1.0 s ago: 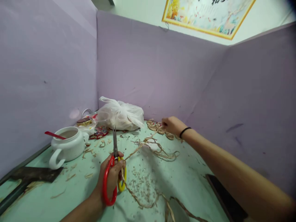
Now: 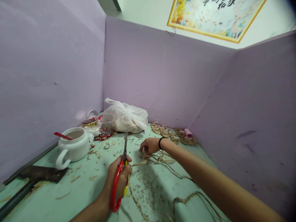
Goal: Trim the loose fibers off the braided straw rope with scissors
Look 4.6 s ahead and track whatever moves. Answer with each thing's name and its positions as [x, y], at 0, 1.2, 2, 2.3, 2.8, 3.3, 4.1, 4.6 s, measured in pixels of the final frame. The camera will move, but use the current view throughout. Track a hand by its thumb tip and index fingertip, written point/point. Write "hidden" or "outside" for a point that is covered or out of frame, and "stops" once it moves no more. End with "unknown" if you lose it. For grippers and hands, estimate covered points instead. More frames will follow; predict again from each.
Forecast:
red and yellow handled scissors: [124, 162] [115, 159] [121, 155] [130, 162] [132, 167] [136, 170] [138, 172] [136, 169]
braided straw rope: [135, 165] [128, 156] [138, 154] [147, 154] [144, 165] [149, 173] [153, 177] [153, 179]
left hand: [133, 164]/[130, 161] [124, 161]/[122, 155] [133, 158]/[131, 154] [140, 166]/[137, 162] [144, 171]/[138, 168] [147, 176]/[142, 171] [148, 176]/[145, 172] [149, 176]/[143, 170]
right hand: [148, 156]/[140, 154] [197, 114]/[194, 114] unknown

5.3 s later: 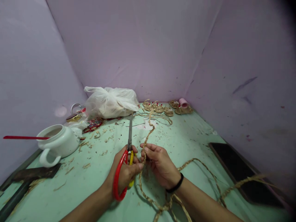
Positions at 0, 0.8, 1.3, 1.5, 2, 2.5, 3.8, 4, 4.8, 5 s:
red and yellow handled scissors: [129, 150] [116, 107] [127, 119] [119, 124] [125, 125] [121, 124] [127, 128] [131, 142] [134, 147] [134, 148]
braided straw rope: [143, 155] [134, 154] [140, 149] [141, 148] [137, 154] [136, 155] [144, 140] [147, 138] [148, 144] [149, 144]
left hand: [144, 162]/[136, 152] [130, 118]/[126, 110] [129, 123]/[127, 123] [129, 127]/[126, 128] [135, 134]/[130, 129] [129, 130]/[126, 126] [131, 133]/[131, 133] [128, 148]/[134, 140] [128, 151]/[133, 142] [128, 150]/[133, 143]
right hand: [142, 148]/[141, 147] [132, 165]/[133, 171] [138, 152]/[139, 156] [138, 152]/[139, 155] [134, 160]/[137, 166] [134, 166]/[135, 163] [144, 145]/[144, 144] [148, 143]/[147, 141] [147, 147]/[145, 143] [147, 148]/[145, 143]

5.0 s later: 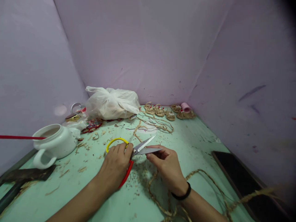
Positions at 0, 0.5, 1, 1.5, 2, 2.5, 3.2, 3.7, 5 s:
red and yellow handled scissors: [133, 152] [133, 153] [133, 152] [134, 151] [134, 152] [126, 145] [131, 149] [132, 150] [119, 145]
braided straw rope: [149, 150] [153, 150] [149, 153] [149, 155] [149, 155] [147, 151] [151, 152] [151, 153] [136, 162]
left hand: [127, 154]/[132, 147] [126, 155]/[130, 152] [127, 152]/[134, 143] [127, 153]/[134, 145] [129, 153]/[135, 145] [121, 149]/[129, 140] [124, 152]/[132, 141] [125, 151]/[131, 143] [130, 147]/[127, 143]
right hand: [147, 154]/[145, 148] [148, 152]/[148, 150] [145, 156]/[145, 147] [147, 158]/[144, 150] [148, 157]/[147, 150] [148, 150]/[145, 148] [148, 152]/[144, 148] [148, 152]/[144, 148] [137, 166]/[138, 165]

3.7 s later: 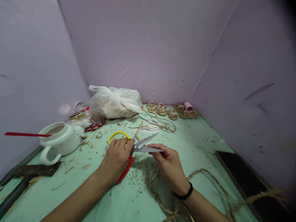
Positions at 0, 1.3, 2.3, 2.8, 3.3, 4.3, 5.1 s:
red and yellow handled scissors: [135, 149] [122, 144] [122, 140] [134, 151] [133, 150] [127, 144] [131, 147]
braided straw rope: [154, 152] [139, 160] [143, 157] [158, 155] [157, 144] [154, 142] [155, 142]
left hand: [128, 150]/[133, 142] [133, 146]/[130, 142] [130, 146]/[128, 141] [127, 155]/[134, 149] [126, 155]/[132, 150] [124, 151]/[129, 150] [124, 152]/[129, 144]
right hand: [151, 151]/[147, 147] [140, 164]/[141, 163] [144, 158]/[140, 159] [154, 149]/[151, 145] [153, 146]/[152, 144] [155, 146]/[153, 139] [154, 147]/[152, 139]

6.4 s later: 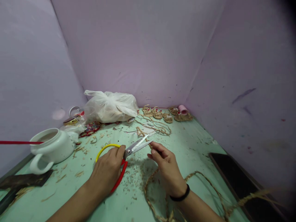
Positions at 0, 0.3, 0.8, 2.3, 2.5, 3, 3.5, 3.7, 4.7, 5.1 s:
red and yellow handled scissors: [127, 153] [127, 154] [121, 151] [118, 145] [121, 144] [130, 152] [131, 154] [132, 155] [124, 148] [124, 146]
braided straw rope: [150, 146] [151, 145] [150, 147] [131, 167] [132, 166] [147, 157] [145, 161] [146, 162] [145, 153] [145, 152]
left hand: [119, 158]/[124, 150] [117, 160]/[125, 152] [126, 156]/[126, 155] [132, 151]/[125, 146] [132, 149]/[127, 146] [124, 158]/[131, 150] [124, 159]/[132, 150] [123, 158]/[132, 149] [119, 156]/[126, 150] [118, 152]/[125, 146]
right hand: [150, 149]/[147, 142] [151, 149]/[148, 142] [148, 149]/[146, 145] [127, 175]/[127, 179] [130, 172]/[129, 173] [143, 154]/[144, 152] [141, 159]/[140, 153] [142, 160]/[141, 153] [143, 157]/[141, 146] [144, 157]/[140, 145]

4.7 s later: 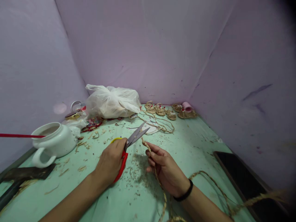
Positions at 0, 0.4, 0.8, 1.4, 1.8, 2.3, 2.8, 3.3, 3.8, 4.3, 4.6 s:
red and yellow handled scissors: [127, 144] [127, 142] [116, 140] [127, 150] [134, 158] [132, 149] [135, 151] [134, 151] [122, 144] [124, 146] [130, 146]
braided straw rope: [149, 150] [149, 149] [143, 153] [137, 160] [138, 159] [150, 156] [149, 158] [151, 159] [150, 153] stops
left hand: [122, 152]/[129, 146] [121, 148]/[128, 142] [129, 147]/[125, 141] [138, 163]/[135, 152] [140, 168]/[140, 156] [126, 154]/[134, 143] [127, 155]/[135, 146] [128, 154]/[132, 153] [121, 152]/[126, 147] [121, 156]/[127, 145] [123, 155]/[132, 143]
right hand: [148, 154]/[145, 143] [148, 154]/[144, 141] [143, 159]/[141, 153] [139, 162]/[138, 157] [137, 163]/[138, 159] [149, 150]/[147, 147] [147, 156]/[145, 148] [147, 156]/[145, 151] [149, 150]/[148, 149] [150, 153]/[148, 151] [151, 157]/[145, 150]

